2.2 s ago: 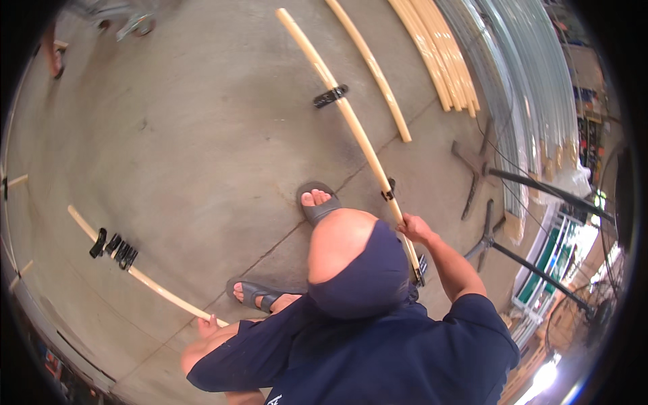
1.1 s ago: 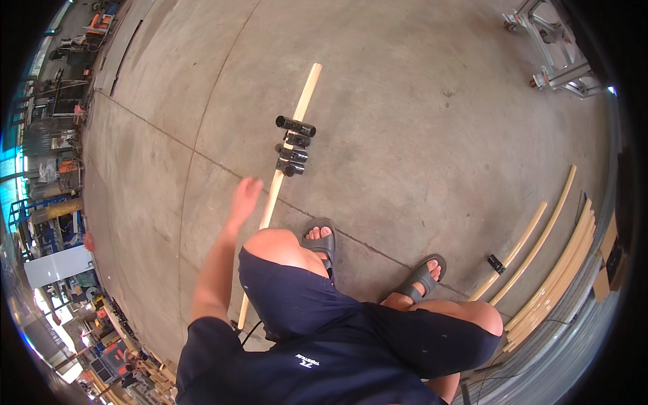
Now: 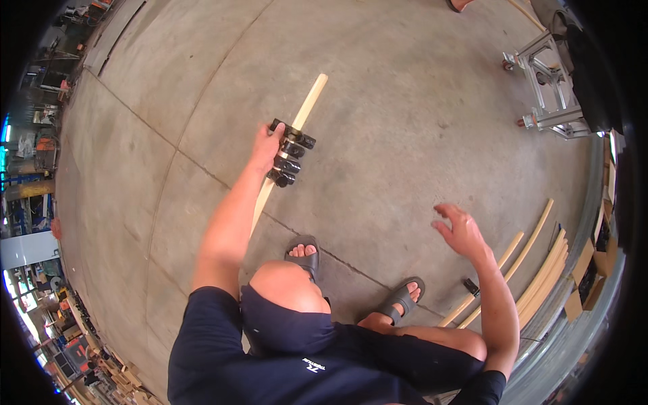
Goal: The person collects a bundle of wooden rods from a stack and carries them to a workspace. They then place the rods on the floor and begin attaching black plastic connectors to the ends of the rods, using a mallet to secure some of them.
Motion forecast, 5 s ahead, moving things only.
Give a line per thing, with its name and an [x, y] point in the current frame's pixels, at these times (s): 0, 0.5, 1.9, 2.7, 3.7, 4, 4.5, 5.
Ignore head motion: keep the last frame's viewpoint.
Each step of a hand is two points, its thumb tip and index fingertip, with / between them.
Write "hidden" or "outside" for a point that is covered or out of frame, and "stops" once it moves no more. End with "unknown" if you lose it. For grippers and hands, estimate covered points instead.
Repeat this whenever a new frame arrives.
left hand: [284, 126]/[283, 128] [284, 123]/[273, 119] [309, 136]/[281, 121] [304, 137]/[275, 121] [272, 129]/[272, 132] [279, 124]/[279, 124] stops
right hand: [437, 225]/[439, 210] [451, 226]/[455, 215] [439, 236]/[445, 226] stops

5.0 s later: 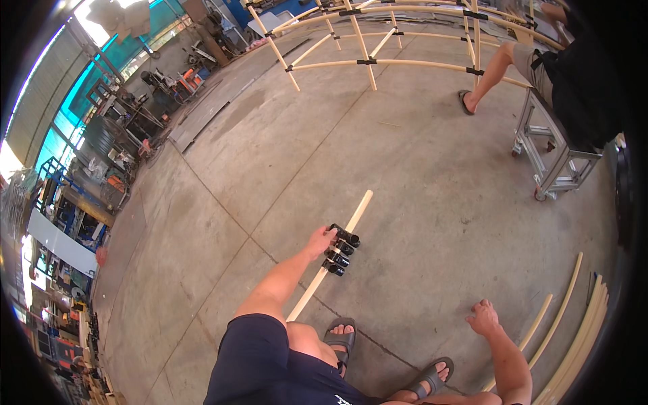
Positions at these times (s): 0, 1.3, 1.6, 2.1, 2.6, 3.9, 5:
wooden rod with a cluster of black connectors: [321, 275] [319, 278] [320, 280] [331, 276] [326, 274] [324, 285] [355, 288]
black pipe connector: [345, 235] [347, 235] [347, 238] [343, 234] [348, 231] [341, 254] [368, 272]
left hand: [335, 230]/[335, 231] [339, 231]/[339, 238] [341, 233]/[342, 244] [344, 240]/[346, 249] [346, 236]/[348, 244] [340, 262]/[340, 262] [367, 283]/[363, 279]
right hand: [468, 321]/[473, 311] [473, 314]/[478, 306] [429, 280]/[432, 269] [341, 238]/[357, 235] [350, 233]/[362, 231] [353, 254]/[352, 250] [390, 269]/[386, 275]

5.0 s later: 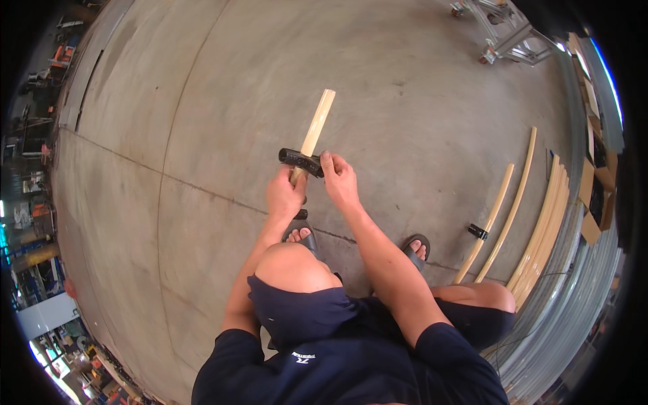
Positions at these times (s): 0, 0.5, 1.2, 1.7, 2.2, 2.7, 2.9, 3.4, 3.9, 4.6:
wooden rod with a cluster of black connectors: [294, 184] [296, 190] [290, 197] [288, 199] [291, 196] [299, 203] [298, 204] [295, 201] [303, 199] [303, 195]
black pipe connector: [302, 161] [306, 161] [303, 164] [299, 164] [301, 164] [314, 174] [317, 172] [312, 164] [323, 167] [327, 150]
left hand: [305, 174]/[298, 170] [306, 171]/[301, 167] [292, 167]/[303, 174] [300, 171]/[302, 175] [296, 168]/[305, 174] [306, 178]/[310, 178] [307, 175]/[311, 175] [300, 169]/[307, 178] [311, 167]/[317, 174] [319, 156]/[324, 165]
right hand: [327, 151]/[324, 158] [309, 167]/[320, 154] [334, 166]/[336, 160] [327, 162]/[317, 163] [326, 162]/[316, 162] [345, 151]/[332, 162] [322, 170]/[321, 166] [318, 169]/[321, 160] [321, 169]/[328, 157] [333, 151]/[334, 146]

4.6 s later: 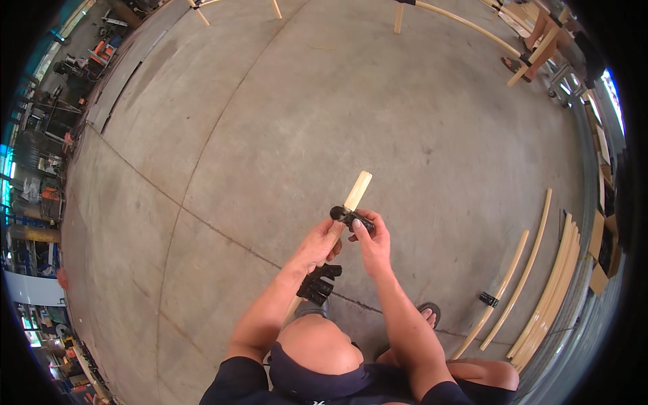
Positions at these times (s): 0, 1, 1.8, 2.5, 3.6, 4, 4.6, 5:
wooden rod with a cluster of black connectors: [321, 258] [333, 262] [337, 261] [335, 270] [357, 244] [357, 244] [357, 244] hidden
black pipe connector: [350, 218] [344, 204] [362, 195] [370, 197] [474, 257] [459, 348] [578, 333] hidden
left hand: [343, 223]/[346, 232] [333, 206]/[336, 208] [349, 194]/[355, 205] [361, 198]/[364, 210] [278, 195]/[273, 182] [243, 292]/[240, 280] [534, 129]/[480, 142] [513, 62]/[490, 70]
right hand: [357, 220]/[358, 214] [350, 203]/[351, 196] [368, 200]/[373, 189] [374, 193]/[378, 185] [482, 261]/[484, 256] [466, 356]/[467, 352] [578, 345]/[575, 345] unknown

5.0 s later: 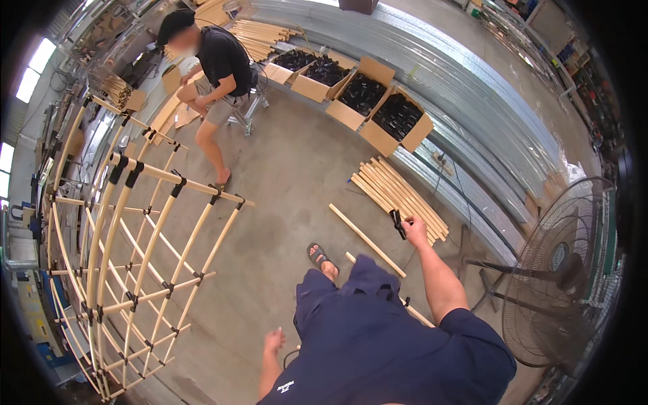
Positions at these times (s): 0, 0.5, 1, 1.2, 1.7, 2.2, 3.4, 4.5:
black pipe connector: [398, 224] [369, 131] [335, 70] [336, 67] [353, 108] [368, 116] [286, 66] [324, 77]
left hand: [280, 329]/[282, 333] [233, 230]/[235, 234] [259, 176]/[260, 184] [246, 146]/[246, 155] [234, 107]/[233, 118] [253, 79]/[253, 85] [287, 64]/[289, 71] [305, 71]/[303, 75]
right hand: [403, 222]/[407, 219] [374, 128]/[376, 131] [339, 64]/[342, 69] [339, 62]/[341, 67] [355, 106]/[358, 109] [372, 114]/[375, 118] [294, 63]/[292, 68] [322, 76]/[321, 81]

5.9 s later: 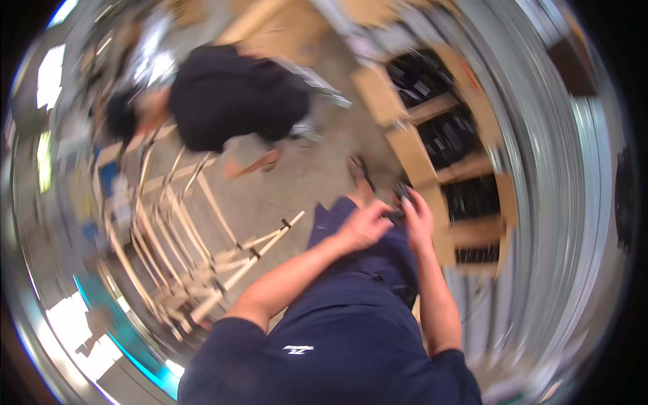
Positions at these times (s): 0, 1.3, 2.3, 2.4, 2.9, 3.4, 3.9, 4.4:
wooden rod with a cluster of black connectors: hidden [310, 330] [310, 330] [310, 330] [310, 330] [310, 330] [317, 318] [316, 319]
black pipe connector: [401, 200] [262, 342] [294, 361] [294, 360] [268, 347] [277, 305] [288, 295] [286, 297]
left hand: [387, 225]/[389, 211] [266, 352]/[263, 336] [316, 359]/[321, 354] [314, 362]/[320, 359] [289, 371]/[291, 369] [287, 329]/[288, 327] [293, 300]/[292, 297] [292, 300]/[290, 297]
right hand: [406, 201]/[405, 190] [258, 333]/[257, 342] [297, 365]/[301, 363] [297, 364]/[302, 362] [271, 351]/[272, 348] [279, 308]/[277, 303] [290, 296]/[286, 293] [289, 299]/[284, 295]

